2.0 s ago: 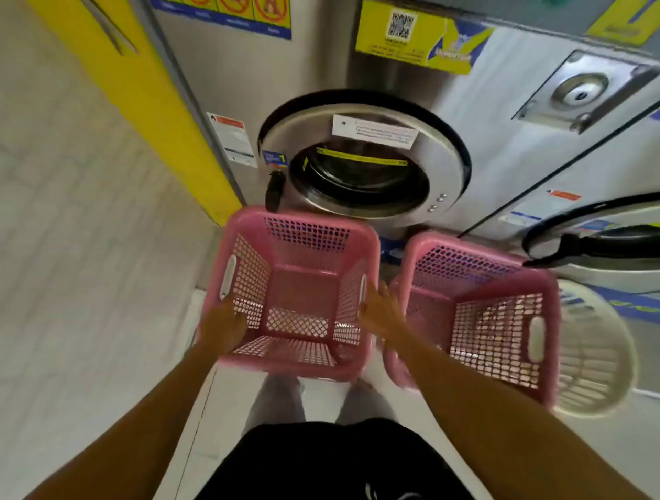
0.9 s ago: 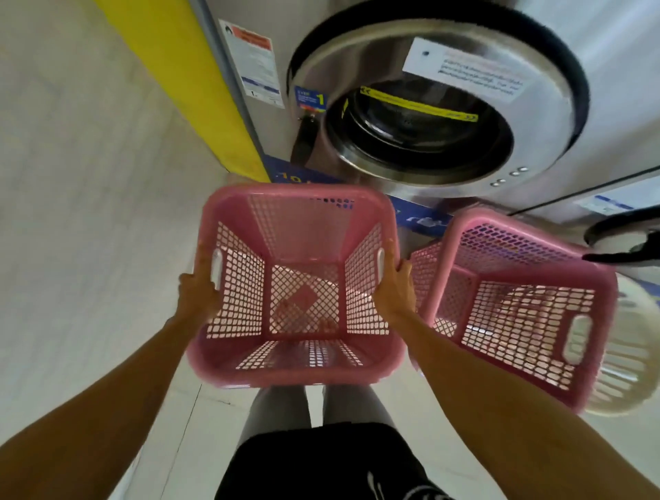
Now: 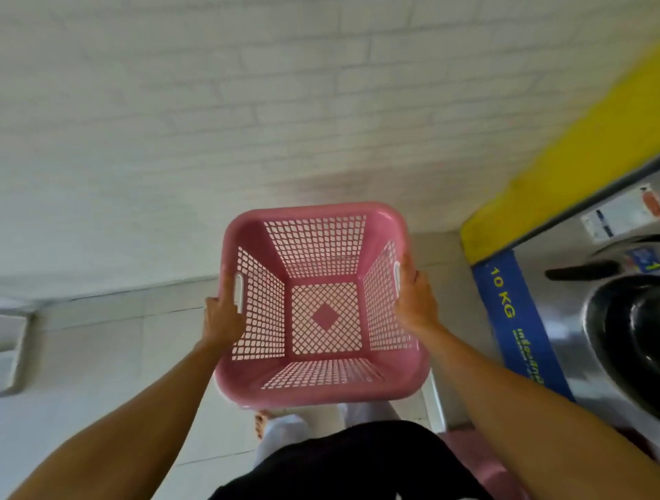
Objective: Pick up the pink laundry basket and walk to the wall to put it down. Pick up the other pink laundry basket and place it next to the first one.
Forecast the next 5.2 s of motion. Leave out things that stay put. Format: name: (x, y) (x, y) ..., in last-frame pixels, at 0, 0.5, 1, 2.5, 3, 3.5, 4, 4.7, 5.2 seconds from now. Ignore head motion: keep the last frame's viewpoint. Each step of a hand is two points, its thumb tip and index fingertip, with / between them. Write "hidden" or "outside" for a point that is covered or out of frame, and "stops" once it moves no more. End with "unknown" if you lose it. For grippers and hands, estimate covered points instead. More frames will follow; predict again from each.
pink laundry basket: (323, 307) (122, 373) outside (19, 336) (7, 340) stops
left hand: (239, 311)/(227, 262) (8, 427)/outside outside outside outside outside outside/(204, 496) outside outside
right hand: (401, 292)/(407, 252) (193, 310)/(169, 266) (60, 322)/(41, 293) (66, 336)/(73, 299) outside (29, 432)/(71, 394) outside outside outside

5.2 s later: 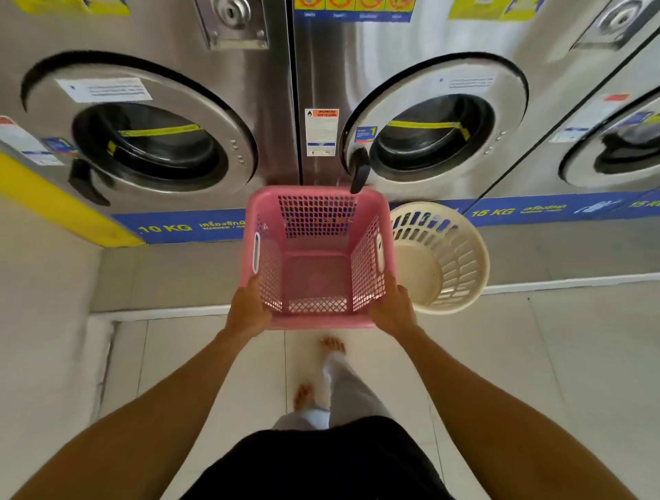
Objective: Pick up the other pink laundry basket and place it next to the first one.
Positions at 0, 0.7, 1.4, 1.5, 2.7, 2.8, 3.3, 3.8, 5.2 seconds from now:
pink laundry basket: (318, 258) (316, 276) (280, 324) (267, 338) outside outside outside outside outside
left hand: (262, 310)/(261, 276) (250, 270)/(238, 237) (208, 368)/(158, 346) (194, 401)/(132, 391) outside outside outside outside outside
right hand: (374, 304)/(387, 269) (379, 265)/(384, 232) (330, 267)/(313, 232) (304, 272)/(282, 243) outside outside outside outside outside

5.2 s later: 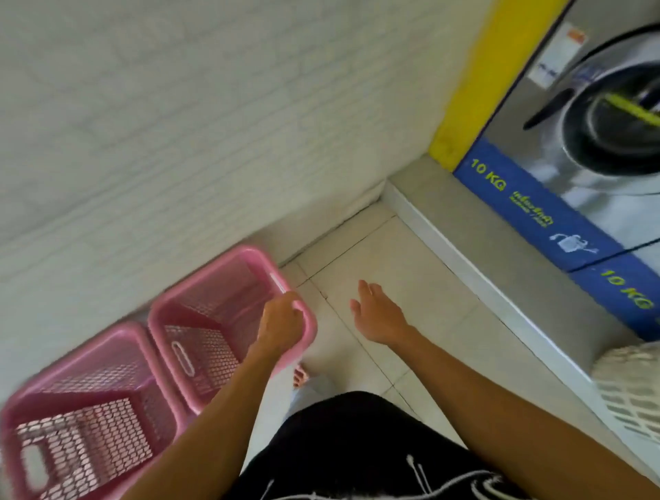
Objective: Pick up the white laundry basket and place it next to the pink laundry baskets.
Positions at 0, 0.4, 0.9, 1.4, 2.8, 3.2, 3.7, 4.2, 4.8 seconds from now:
round white laundry basket: (631, 397) (631, 397) (631, 397) (631, 397) (636, 392) (628, 406) (599, 360) (490, 331) (401, 310)
left hand: (295, 312)/(303, 303) (467, 339)/(473, 328) (644, 421)/(647, 412) outside outside outside outside (539, 399)/(510, 349) (405, 371)/(374, 340)
right hand: (353, 298)/(363, 278) (520, 365)/(535, 342) outside outside outside outside outside outside/(650, 293) (508, 271)/(490, 239)

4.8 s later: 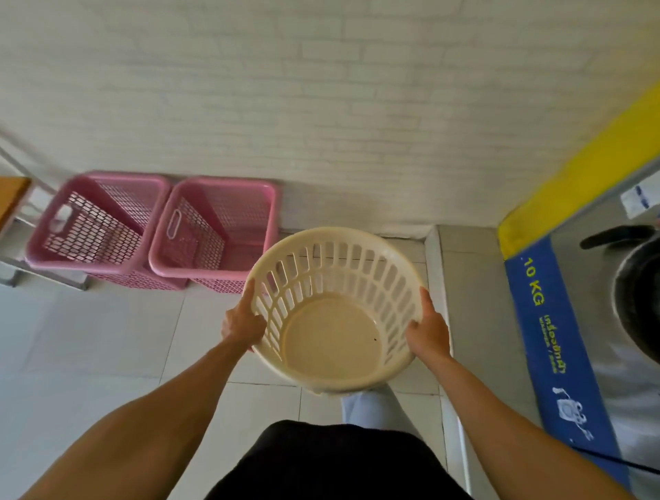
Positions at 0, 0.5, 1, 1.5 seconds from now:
round white laundry basket: (335, 312) (335, 247) (331, 251) (324, 249)
left hand: (257, 315)/(254, 275) (279, 250)/(270, 223) (291, 256)/(283, 236) (290, 259)/(279, 245)
right hand: (414, 323)/(423, 287) (394, 245)/(402, 222) (379, 250)/(383, 233) (365, 253)/(371, 233)

